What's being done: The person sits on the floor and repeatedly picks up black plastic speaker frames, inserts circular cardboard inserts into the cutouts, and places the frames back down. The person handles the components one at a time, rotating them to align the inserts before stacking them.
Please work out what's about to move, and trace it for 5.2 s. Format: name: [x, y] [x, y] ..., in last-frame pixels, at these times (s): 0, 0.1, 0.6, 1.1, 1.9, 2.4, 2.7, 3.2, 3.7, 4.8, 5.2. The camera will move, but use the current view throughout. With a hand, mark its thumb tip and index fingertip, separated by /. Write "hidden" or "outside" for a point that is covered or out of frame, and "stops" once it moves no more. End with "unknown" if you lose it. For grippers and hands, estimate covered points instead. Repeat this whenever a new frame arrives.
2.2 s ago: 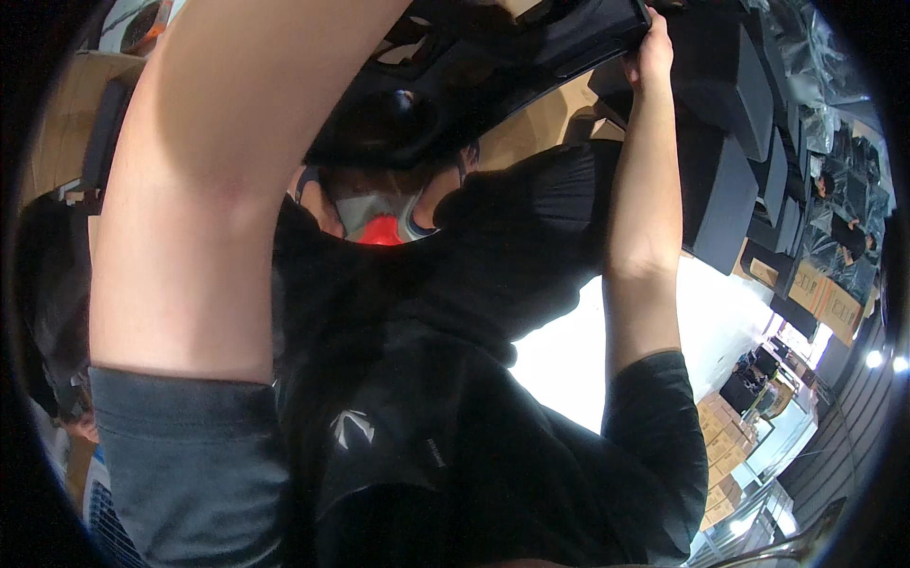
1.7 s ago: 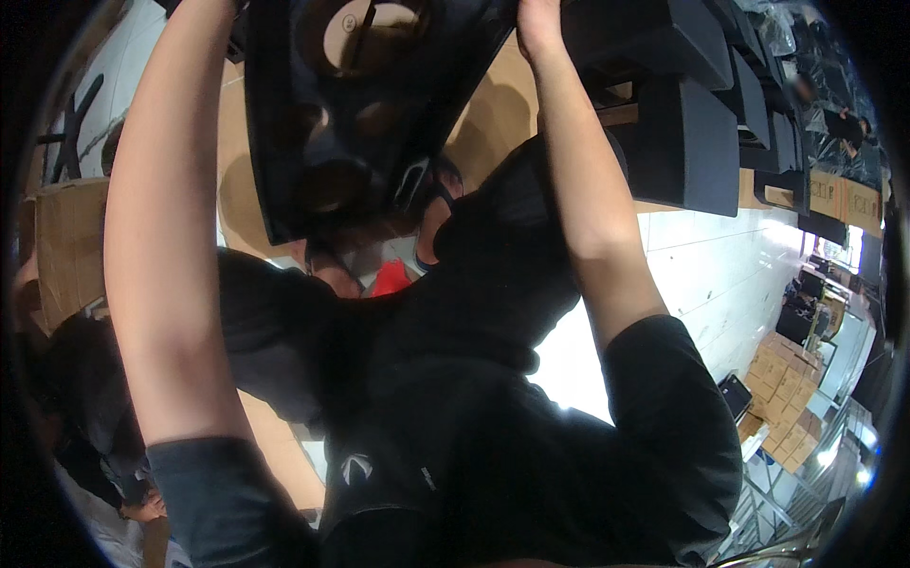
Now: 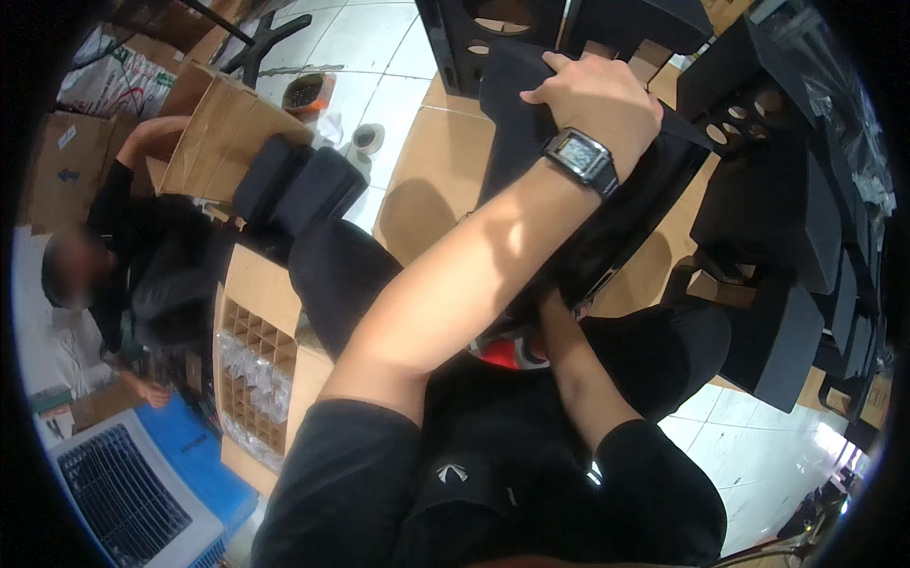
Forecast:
black speaker cabinet with round cutouts: [597, 213] [601, 211] [627, 207] [604, 217] [568, 196] [580, 201] [589, 203] [583, 194] [596, 202] [601, 206] [610, 208]
small white and blue silica gel packet: hidden hidden hidden hidden [701, 279] [715, 291] [776, 298] [815, 371] stops
left hand: [644, 97]/[599, 82] [648, 99]/[604, 83] [699, 129]/[656, 100] [682, 110]/[643, 74] [633, 68]/[582, 51] [663, 94]/[610, 55] [647, 76]/[598, 59] [635, 66]/[591, 43] [656, 82]/[611, 55] [665, 86]/[618, 56] [683, 100]/[636, 61]
right hand: [511, 257]/[513, 256] [510, 258]/[512, 256] [521, 268]/[523, 266] [523, 273]/[521, 267] [752, 275]/[702, 191] [764, 294]/[717, 197] [783, 277]/[788, 256] [669, 313]/[692, 291] [674, 316]/[681, 304] [782, 313]/[795, 311] [787, 328]/[796, 332]

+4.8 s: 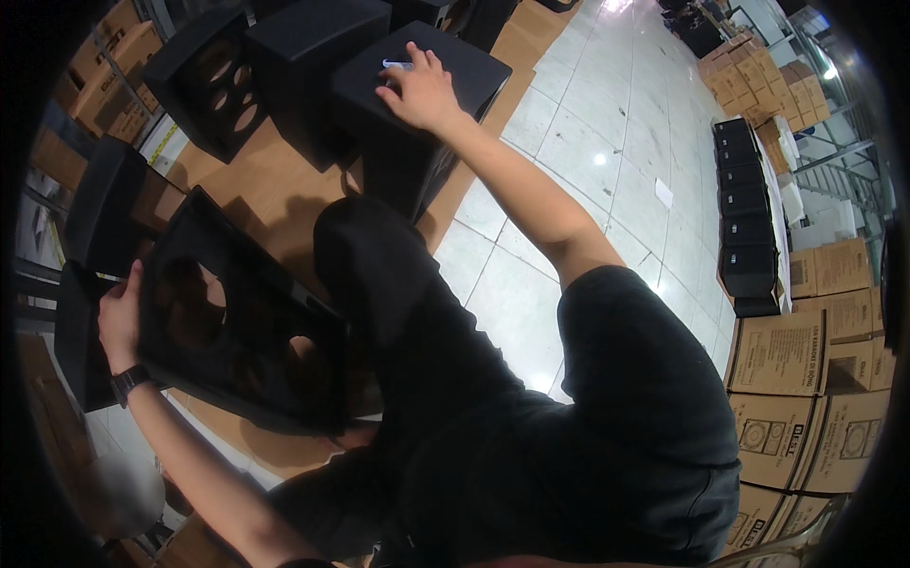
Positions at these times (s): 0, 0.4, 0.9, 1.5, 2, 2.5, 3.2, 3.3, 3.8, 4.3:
black speaker cabinet with round cutouts: [242, 319] [243, 311] [242, 312] [233, 315] [239, 317] [237, 331] [206, 382] [207, 381] [226, 359] [234, 346]
small white and blue silica gel packet: [395, 65] [404, 70] [433, 72] [400, 143] hidden hidden hidden hidden hidden hidden
left hand: [136, 261]/[127, 282] [146, 242]/[130, 265] [141, 245]/[127, 263] [130, 262]/[121, 284] [133, 253]/[125, 276] [154, 250]/[139, 263] [129, 360]/[132, 351] [131, 361]/[133, 348] [143, 330]/[132, 333] [154, 301]/[129, 308]
right hand: [382, 93]/[385, 72] [402, 84]/[414, 68] [443, 69]/[429, 69] [428, 150]/[422, 152] [383, 206]/[386, 186] [282, 217]/[270, 196] [183, 280]/[166, 272] [191, 272]/[171, 268] [196, 229]/[193, 213] [201, 263]/[200, 246]

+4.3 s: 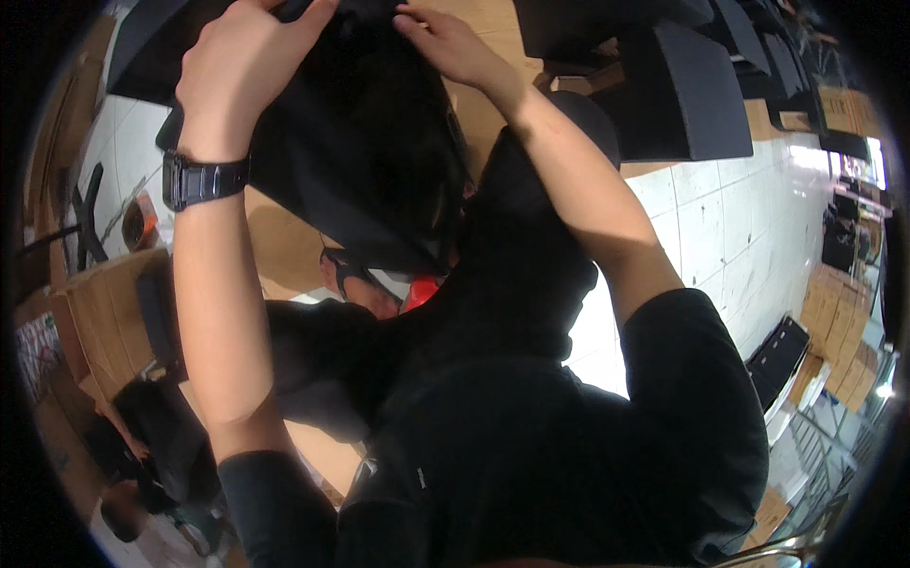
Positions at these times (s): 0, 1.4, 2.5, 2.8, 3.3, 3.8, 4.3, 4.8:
black speaker cabinet with round cutouts: [355, 128] [312, 163] [321, 125] [324, 118] [324, 124] [322, 127] [336, 130] [328, 125]
left hand: [328, 8]/outside [171, 127]/[159, 115] [231, 36]/[200, 35] [235, 36]/[197, 29] [221, 41]/[190, 37] [229, 44]/[194, 35] [250, 38]/[215, 34] [240, 45]/[223, 10]
right hand: [394, 25]/[399, 11] [357, 179]/[335, 164] [391, 142]/[362, 121] [380, 132]/[363, 112] [383, 128]/[361, 103] [374, 144]/[360, 112] [388, 137]/[373, 114] [399, 72]/[395, 61]

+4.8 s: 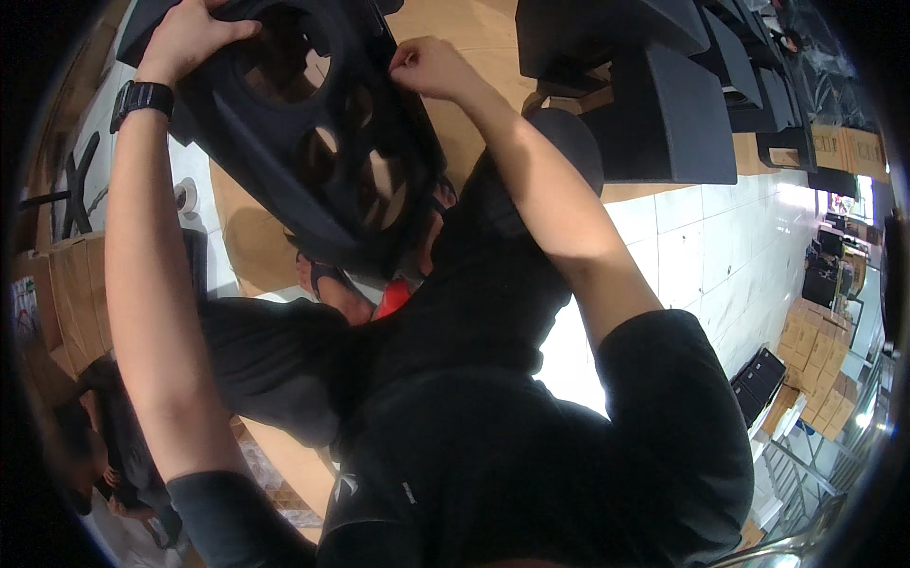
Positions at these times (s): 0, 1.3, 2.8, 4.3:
black speaker cabinet with round cutouts: [320, 121] [326, 155] [347, 127] [353, 121]
left hand: [248, 31]/outside [287, 42]/outside [269, 162]/[241, 147] [254, 160]/[214, 165]
right hand: [394, 77]/[392, 66] [377, 40]/outside [390, 28]/outside [397, 13]/outside

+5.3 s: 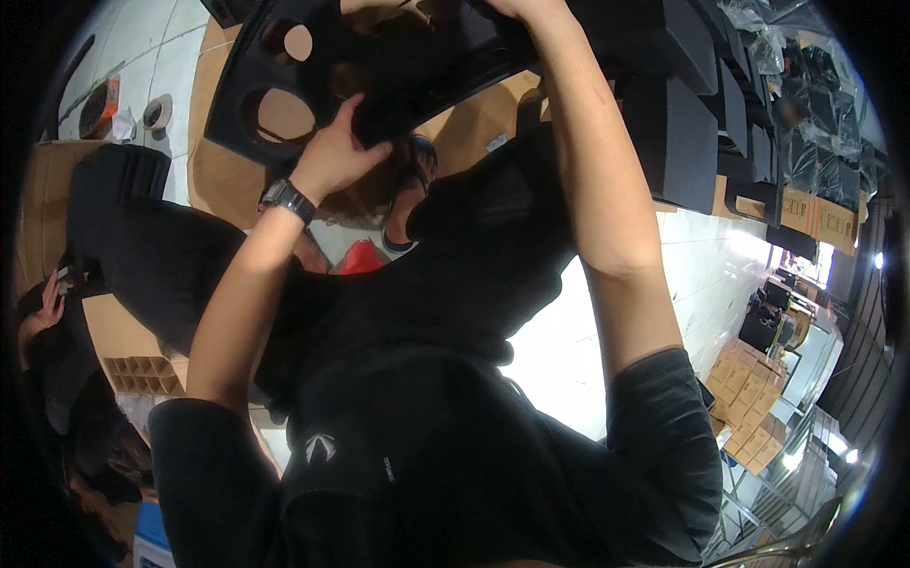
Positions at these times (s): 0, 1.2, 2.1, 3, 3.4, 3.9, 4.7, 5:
black speaker cabinet with round cutouts: [367, 71] [328, 57] [312, 50] [319, 47] [319, 48] [374, 73] [378, 79] [384, 60]
left hand: [385, 149]/[351, 92] [314, 139]/[314, 89] [258, 68]/[295, 59] [300, 54]/[292, 47] [311, 59]/[283, 46] [379, 151]/[357, 106] [415, 143]/[404, 108] [338, 101]/[319, 60]

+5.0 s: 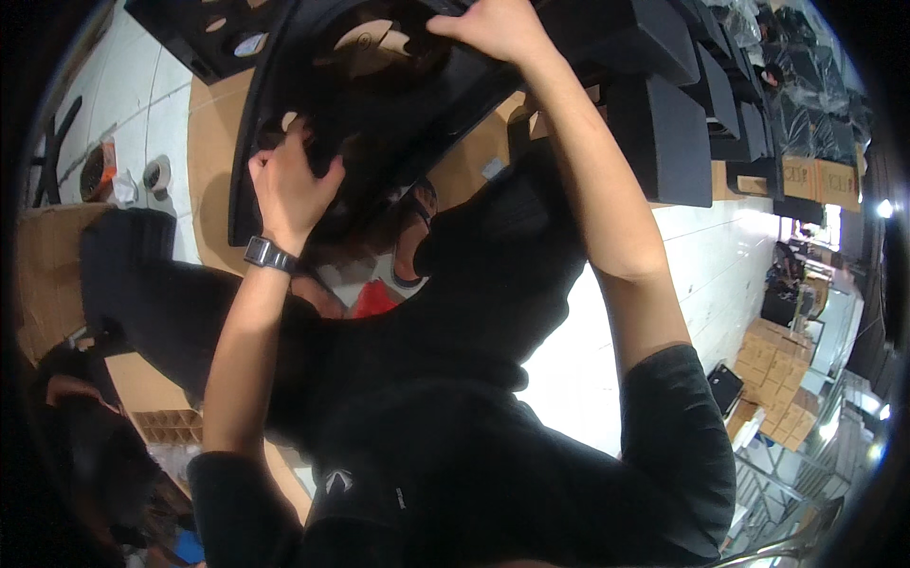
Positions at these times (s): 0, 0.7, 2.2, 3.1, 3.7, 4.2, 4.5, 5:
black speaker cabinet with round cutouts: [363, 111] [308, 109] [293, 111] [352, 105] [387, 98] [376, 111] [379, 111] [367, 115]
left hand: [326, 156]/[301, 118] [293, 134]/[260, 117] [351, 211]/[296, 160] [245, 153]/[189, 124] [287, 138]/[271, 86] [289, 150]/[264, 95] [273, 185]/[230, 121] [263, 191]/[225, 136]
right hand: [439, 26]/outside [352, 14]/outside [335, 1]/outside [425, 15]/outside [505, 26]/outside [497, 26]/outside [489, 21]/outside [479, 19]/outside

